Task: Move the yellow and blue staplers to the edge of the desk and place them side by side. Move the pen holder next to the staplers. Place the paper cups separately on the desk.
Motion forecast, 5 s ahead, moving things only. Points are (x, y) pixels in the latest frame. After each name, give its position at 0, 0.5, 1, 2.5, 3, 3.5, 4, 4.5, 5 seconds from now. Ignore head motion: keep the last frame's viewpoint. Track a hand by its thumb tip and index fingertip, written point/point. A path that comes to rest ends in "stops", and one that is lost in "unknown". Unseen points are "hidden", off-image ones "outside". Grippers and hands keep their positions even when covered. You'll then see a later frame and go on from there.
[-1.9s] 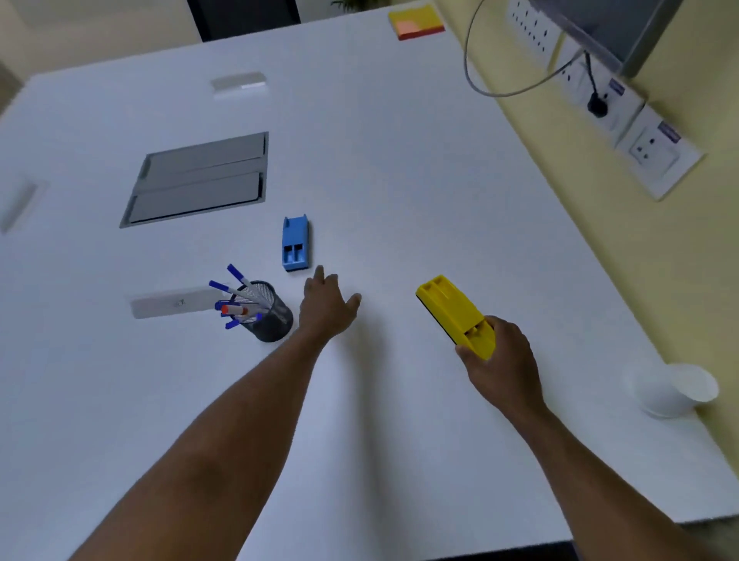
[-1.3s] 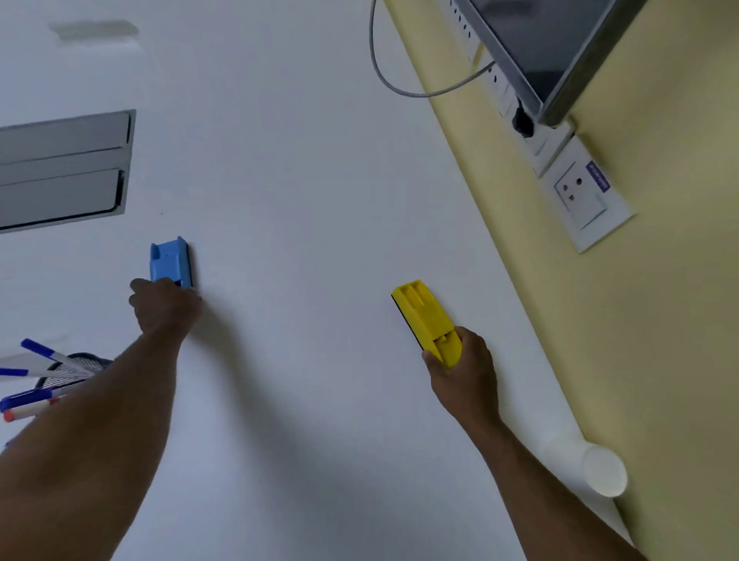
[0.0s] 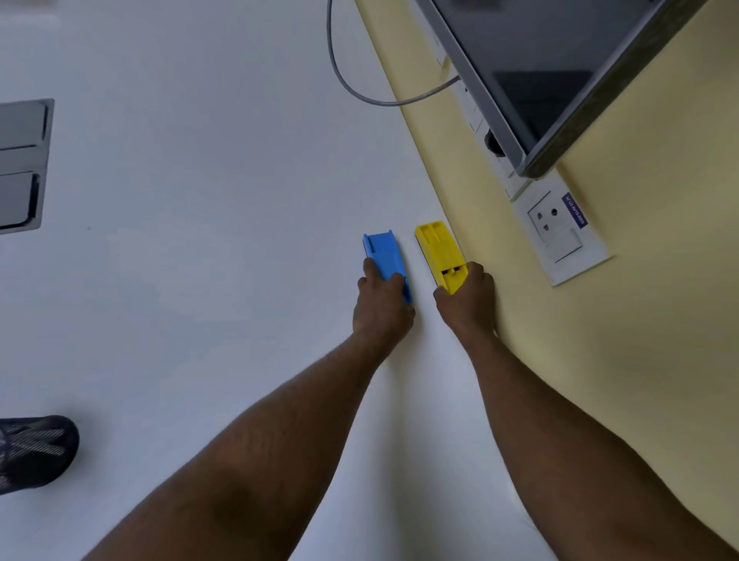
blue stapler: (386, 259) (403, 261) stops
black mesh pen holder: (32, 453) (32, 453) (32, 453) (64, 434) (351, 371) (474, 349) (479, 342) stops
white paper cup: (559, 499) (559, 499) (559, 499) (559, 499) (559, 499) (559, 499) (559, 499) (491, 483) (403, 461)
left hand: (409, 306)/(398, 287) (405, 319)/(390, 267) (216, 494)/(195, 451) outside outside/(155, 499) outside/(197, 465) outside/(196, 465) outside/(197, 468) (261, 558)/(192, 476)
right hand: (439, 288)/(469, 268) (437, 278)/(475, 261) (259, 498)/(271, 435) (30, 493)/(52, 471) (345, 431)/(359, 413) (479, 390)/(487, 385) (479, 453)/(505, 450) (537, 509)/(554, 473) (397, 473)/(423, 447)

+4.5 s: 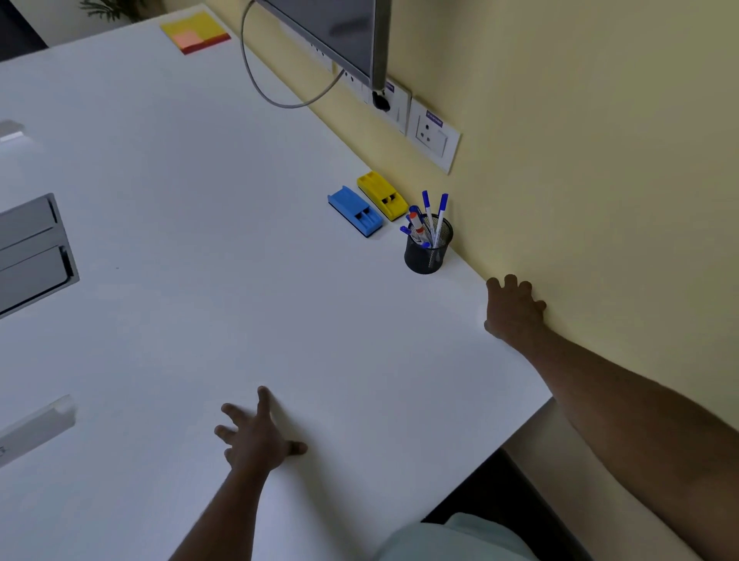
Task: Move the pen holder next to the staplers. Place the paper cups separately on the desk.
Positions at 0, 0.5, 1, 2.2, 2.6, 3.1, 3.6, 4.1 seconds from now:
white paper cup: hidden hidden hidden (150, 385) (121, 362) stops
white paper cup: (459, 308) (393, 305) (263, 400) (143, 499) (164, 507) (164, 491) outside hidden
left hand: (306, 446)/(260, 386) (324, 400)/(259, 374) (259, 387)/(239, 389) (132, 491)/(89, 507) (146, 510)/(111, 526) (145, 505)/(112, 517) outside unknown
right hand: (496, 319)/(498, 294) (387, 305)/(400, 291) (276, 404)/(276, 404) (145, 377)/(158, 379) (127, 369)/(129, 371) (151, 471)/(155, 471) outside unknown

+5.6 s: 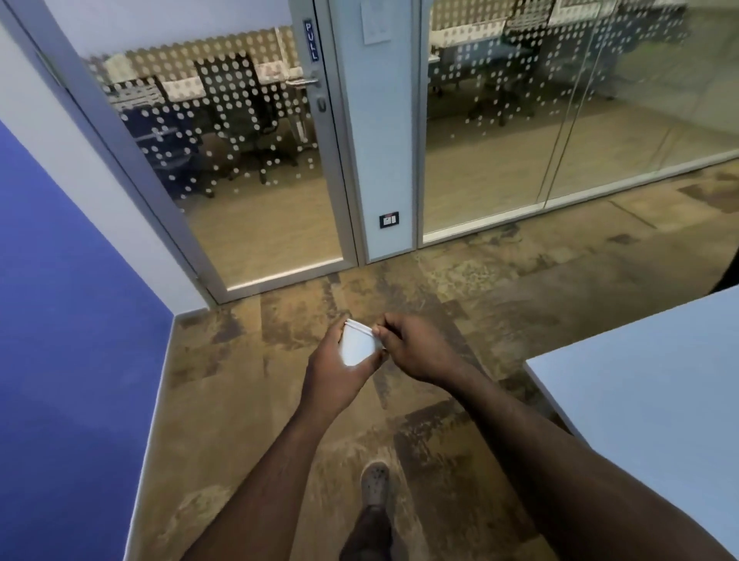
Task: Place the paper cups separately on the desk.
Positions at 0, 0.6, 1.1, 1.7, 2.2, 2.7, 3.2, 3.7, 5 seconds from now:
white paper cup: (358, 344) (467, 191) (615, 119) outside outside outside outside outside outside
left hand: (387, 339)/(352, 305) (486, 195)/(479, 183) (624, 133)/(627, 115) outside outside outside outside outside outside
right hand: (378, 318)/(379, 331) (484, 184)/(482, 188) (630, 109)/(626, 116) outside outside outside outside outside outside

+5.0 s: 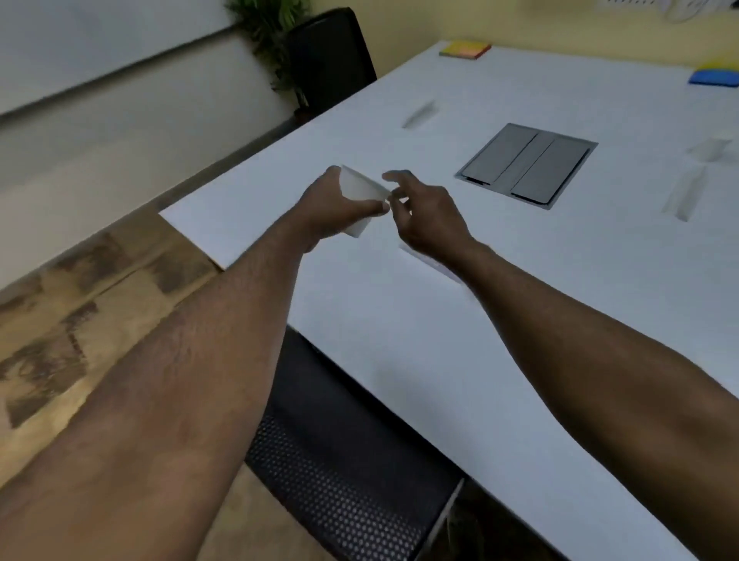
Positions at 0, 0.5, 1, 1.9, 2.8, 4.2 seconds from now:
white paper cup: (361, 198) outside outside (5, 205) (153, 113) (372, 108)
left hand: (381, 204)/(353, 181) outside outside (18, 208)/(8, 201) (156, 117)/(161, 113) (329, 124)/(357, 119)
right hand: (386, 200)/(377, 180) outside outside (16, 201)/(21, 205) (159, 111)/(161, 115) (361, 113)/(369, 114)

